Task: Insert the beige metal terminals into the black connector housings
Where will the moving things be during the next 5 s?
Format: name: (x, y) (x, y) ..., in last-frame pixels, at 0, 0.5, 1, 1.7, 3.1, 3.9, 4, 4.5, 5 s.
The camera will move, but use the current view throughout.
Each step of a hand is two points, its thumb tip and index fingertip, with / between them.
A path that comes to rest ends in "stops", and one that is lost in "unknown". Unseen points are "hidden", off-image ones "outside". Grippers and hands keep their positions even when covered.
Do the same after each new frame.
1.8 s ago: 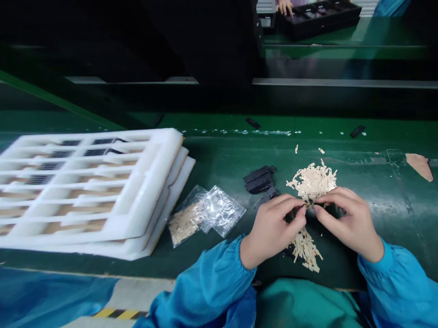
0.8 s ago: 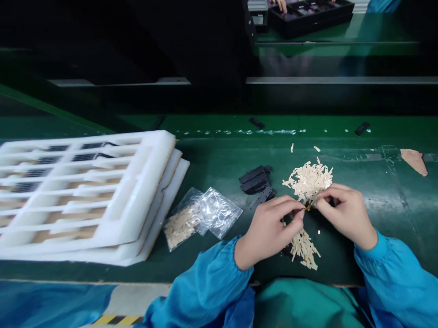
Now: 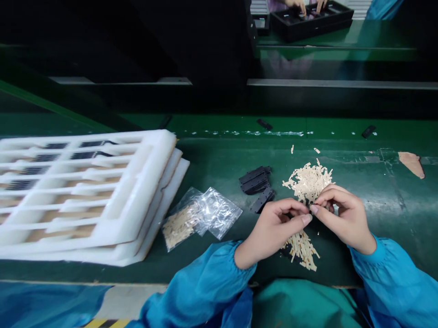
black plastic connector housing: (263, 200) (263, 200) (263, 200) (263, 197) (284, 198) (301, 205) stops
left hand: (311, 217)/(310, 217) (309, 213)/(310, 212) (312, 208)/(305, 218) (265, 199)/(259, 209) (288, 203)/(291, 190) (303, 219)/(307, 191) stops
right hand: (311, 206)/(314, 208) (313, 205)/(315, 209) (307, 213)/(309, 215) (310, 211)/(311, 212) stops

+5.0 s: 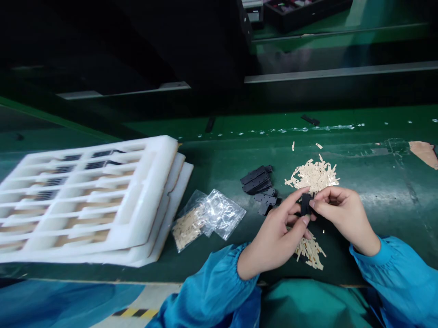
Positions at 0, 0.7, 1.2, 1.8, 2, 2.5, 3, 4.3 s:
black plastic connector housing: (305, 205) (304, 204) (305, 206) (304, 205) (307, 208) (305, 207) (304, 209) (309, 220)
left hand: (306, 218)/(309, 189) (306, 218)/(307, 187) (307, 219)/(309, 187) (307, 220)/(307, 187) (308, 223)/(312, 189) (306, 222)/(309, 188) (306, 211)/(310, 203) (308, 214)/(299, 233)
right hand: (309, 203)/(313, 207) (308, 208)/(313, 212) (309, 209)/(314, 214) (307, 210)/(312, 205) (310, 200)/(313, 207) (306, 209)/(313, 213) (308, 208)/(314, 217) (316, 204)/(321, 209)

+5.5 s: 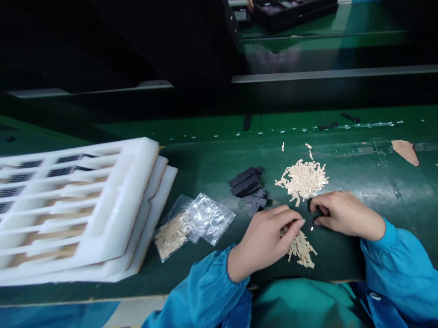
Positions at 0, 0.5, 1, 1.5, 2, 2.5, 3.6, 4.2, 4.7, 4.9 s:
small beige and black terminal strip: hidden hidden (308, 236) (298, 218) (300, 209) (299, 213) (297, 206) (305, 222) (304, 221) (300, 212)
left hand: (300, 221)/(302, 225) (297, 218)/(298, 224) (301, 232)/(309, 232) (295, 211)/(298, 219) (293, 212)/(302, 206) (285, 206)/(291, 205) (295, 211)/(298, 211) (301, 221)/(298, 221) (300, 219)/(296, 218) (302, 223)/(300, 221)
right hand: (320, 221)/(315, 216) (321, 218)/(316, 220) (312, 240)/(316, 234) (301, 225)/(299, 230) (302, 211)/(298, 217) (304, 217)/(303, 225) (304, 208)/(299, 213) (301, 221)/(304, 221) (302, 224)/(307, 221) (299, 213)/(304, 212)

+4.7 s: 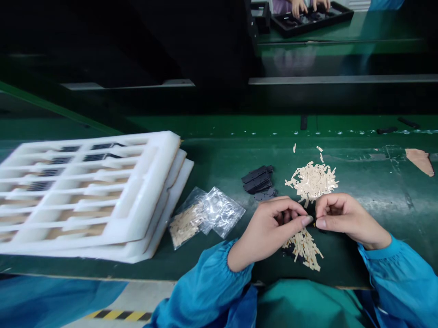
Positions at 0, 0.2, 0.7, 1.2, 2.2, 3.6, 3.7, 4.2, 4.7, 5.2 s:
black plastic connector housing: hidden hidden hidden hidden (266, 204) (300, 198) (300, 199) (302, 203) stops
small beige and black terminal strip: (314, 221) (311, 212) (311, 208) (307, 210) (313, 211) (312, 197) stops
left hand: (310, 219)/(306, 218) (313, 223)/(310, 222) (309, 213)/(307, 213) (315, 213)/(302, 223) (268, 204)/(264, 204) (302, 205)/(302, 184) (302, 206)/(303, 183) (306, 211)/(305, 192) (305, 214)/(306, 193) (304, 216)/(307, 194)
right hand: (313, 224)/(318, 222) (310, 213)/(315, 213) (309, 211)/(313, 214) (306, 217)/(308, 219) (312, 213)/(317, 217) (313, 199)/(314, 203) (313, 199)/(314, 203) (311, 199)/(311, 205) (310, 200)/(310, 206) (308, 202)/(309, 204)

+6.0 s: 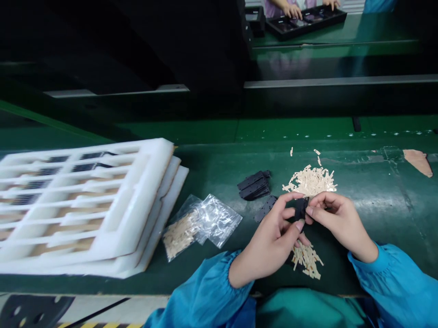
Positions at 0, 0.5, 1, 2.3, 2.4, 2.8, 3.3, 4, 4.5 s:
black plastic connector housing: (299, 210) (300, 211) (299, 212) (296, 234) (305, 254) (302, 241) (298, 226) (300, 228) (302, 229)
left hand: (304, 221)/(303, 199) (304, 224)/(305, 201) (304, 225)/(305, 199) (311, 230)/(304, 233) (322, 254)/(314, 245) unknown
right hand: (306, 211)/(310, 212) (305, 214)/(311, 218) (305, 214)/(309, 213) (296, 229)/(305, 219) (283, 231)/(291, 222) unknown

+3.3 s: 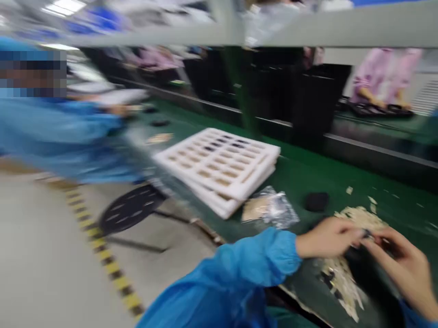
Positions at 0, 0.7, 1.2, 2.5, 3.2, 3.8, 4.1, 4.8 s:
black plastic connector housing: (365, 235) (370, 234) (372, 236) (404, 177) stops
small beige and black terminal strip: hidden hidden hidden hidden (345, 258) (353, 247) (356, 256) (361, 235)
left hand: (371, 234)/(360, 249) (372, 233)/(355, 247) (372, 236)/(355, 250) (351, 224)/(352, 223) (343, 274)/(325, 257) (350, 243)/(343, 248) (353, 248)/(343, 255) (357, 233)/(360, 238)

